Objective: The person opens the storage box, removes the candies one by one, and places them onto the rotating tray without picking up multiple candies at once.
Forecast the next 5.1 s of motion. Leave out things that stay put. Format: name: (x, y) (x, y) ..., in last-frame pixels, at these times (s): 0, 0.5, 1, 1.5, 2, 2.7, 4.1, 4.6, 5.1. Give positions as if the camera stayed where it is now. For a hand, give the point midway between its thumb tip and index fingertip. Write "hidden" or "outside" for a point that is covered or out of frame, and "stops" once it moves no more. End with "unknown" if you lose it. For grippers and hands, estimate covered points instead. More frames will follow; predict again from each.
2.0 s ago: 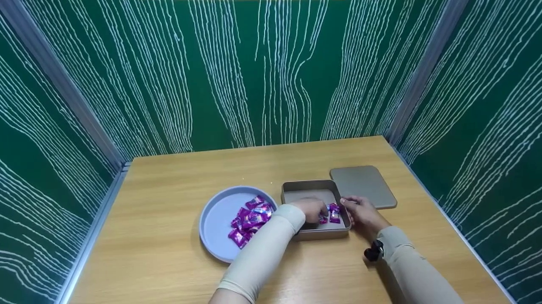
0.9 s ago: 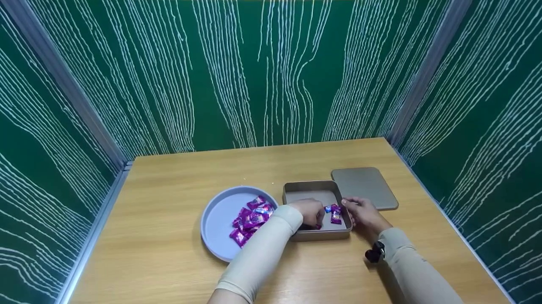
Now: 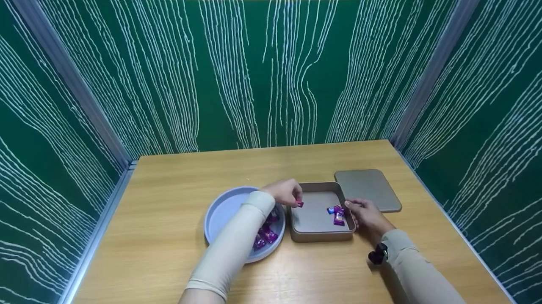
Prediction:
purple wrapped candy: (300, 203) (276, 204) (261, 210) hidden hidden hidden hidden hidden hidden
purple wrapped candy: (339, 217) (339, 217) (339, 217) (339, 217) (339, 217) (338, 217) (314, 224) (312, 226) (306, 209)
left hand: (307, 204) (284, 205) (272, 212) (275, 210) (304, 202) (343, 217) (322, 223) (322, 222) (316, 210)

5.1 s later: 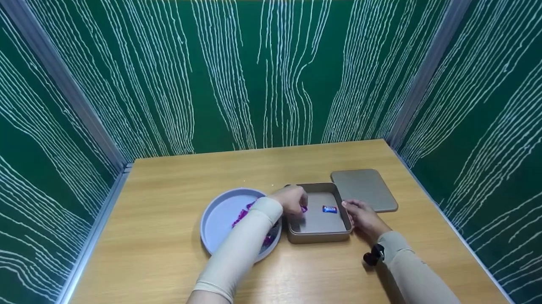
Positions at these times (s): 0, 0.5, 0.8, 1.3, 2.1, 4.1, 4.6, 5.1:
purple wrapped candy: (303, 209) (284, 200) (276, 200) (264, 209) hidden hidden hidden hidden
small blue wrapped candy: (329, 209) (329, 209) (329, 209) (329, 209) (329, 209) (331, 211) (323, 220) (317, 224)
left hand: (313, 211) (296, 202) (288, 203) (273, 209) (289, 207) (339, 215) (329, 219) (324, 221)

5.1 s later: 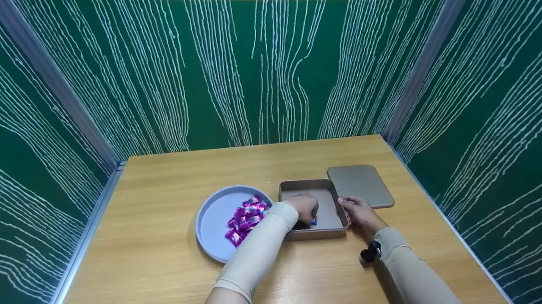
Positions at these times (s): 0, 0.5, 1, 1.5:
small blue wrapped candy: (313, 221) (307, 210) (284, 202) (254, 208)
left hand: (321, 218) (316, 209) (292, 202) (265, 207)

